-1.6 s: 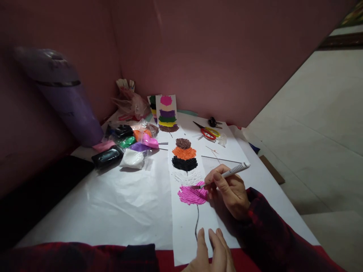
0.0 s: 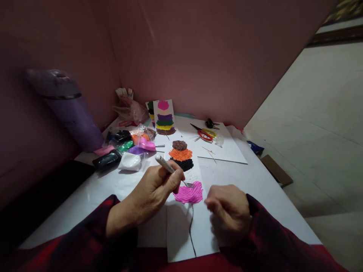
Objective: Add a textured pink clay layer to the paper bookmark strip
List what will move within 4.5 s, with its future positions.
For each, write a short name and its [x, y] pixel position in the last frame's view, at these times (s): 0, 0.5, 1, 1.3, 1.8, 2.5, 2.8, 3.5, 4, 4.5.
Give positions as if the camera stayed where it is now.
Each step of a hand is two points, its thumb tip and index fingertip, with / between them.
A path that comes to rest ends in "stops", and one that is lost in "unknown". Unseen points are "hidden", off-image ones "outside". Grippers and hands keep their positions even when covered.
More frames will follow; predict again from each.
metal fork with white patterned handle: [174, 172] [172, 173] [176, 176] [176, 177] [176, 176] [172, 172] [171, 172] [169, 169] [168, 169] [163, 164]
left hand: [184, 171]/[179, 189] [179, 166]/[176, 186] [181, 171]/[178, 188] [182, 171]/[180, 188] [181, 171]/[179, 187] [178, 168]/[173, 184] [177, 167]/[173, 185] [175, 164]/[168, 180] [173, 164]/[167, 180] [168, 159]/[164, 175]
right hand: [207, 200]/[209, 213] [187, 249]/[209, 245] [187, 249]/[205, 246] [186, 248]/[206, 245] [186, 248]/[205, 245] [186, 246]/[207, 245] [187, 247]/[207, 245] [187, 246]/[208, 245] stops

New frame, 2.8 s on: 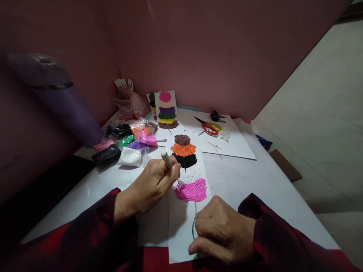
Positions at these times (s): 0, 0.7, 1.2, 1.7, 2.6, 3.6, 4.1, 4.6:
metal fork with white patterned handle: [172, 169] [170, 166] [169, 167] [163, 160] [166, 164] [162, 161] [163, 162] [166, 166]
left hand: [179, 164]/[174, 183] [176, 161]/[169, 179] [174, 161]/[168, 178] [169, 155]/[164, 173] [172, 160]/[165, 178] [168, 156]/[162, 173] [169, 158]/[163, 175] [171, 160]/[164, 178]

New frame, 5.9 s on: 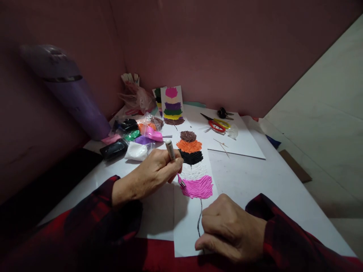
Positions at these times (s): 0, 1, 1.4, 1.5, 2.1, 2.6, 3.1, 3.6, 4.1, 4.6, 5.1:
metal fork with white patterned handle: [175, 164] [171, 159] stops
left hand: [182, 161]/[174, 177] [176, 154]/[171, 170] stops

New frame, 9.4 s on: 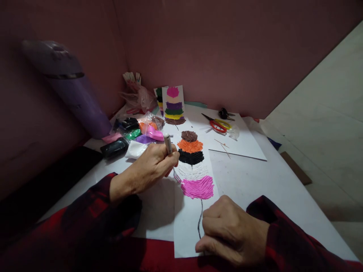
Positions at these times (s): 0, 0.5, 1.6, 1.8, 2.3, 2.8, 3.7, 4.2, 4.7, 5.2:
left hand: [177, 154]/[171, 171] [180, 156]/[173, 175] [181, 158]/[173, 175] [180, 157]/[173, 175] [178, 154]/[171, 173] [183, 151]/[175, 169] [186, 150]/[183, 161] [187, 150]/[179, 165] [182, 145]/[174, 174] [177, 147]/[168, 172]
right hand: [196, 247]/[220, 248] [196, 248]/[220, 248] [194, 246]/[218, 247] [195, 246]/[217, 247] [195, 248]/[219, 247] [195, 247]/[218, 248] [194, 249]/[216, 246] [195, 252]/[213, 246] [195, 249]/[213, 247] [195, 248]/[218, 247]

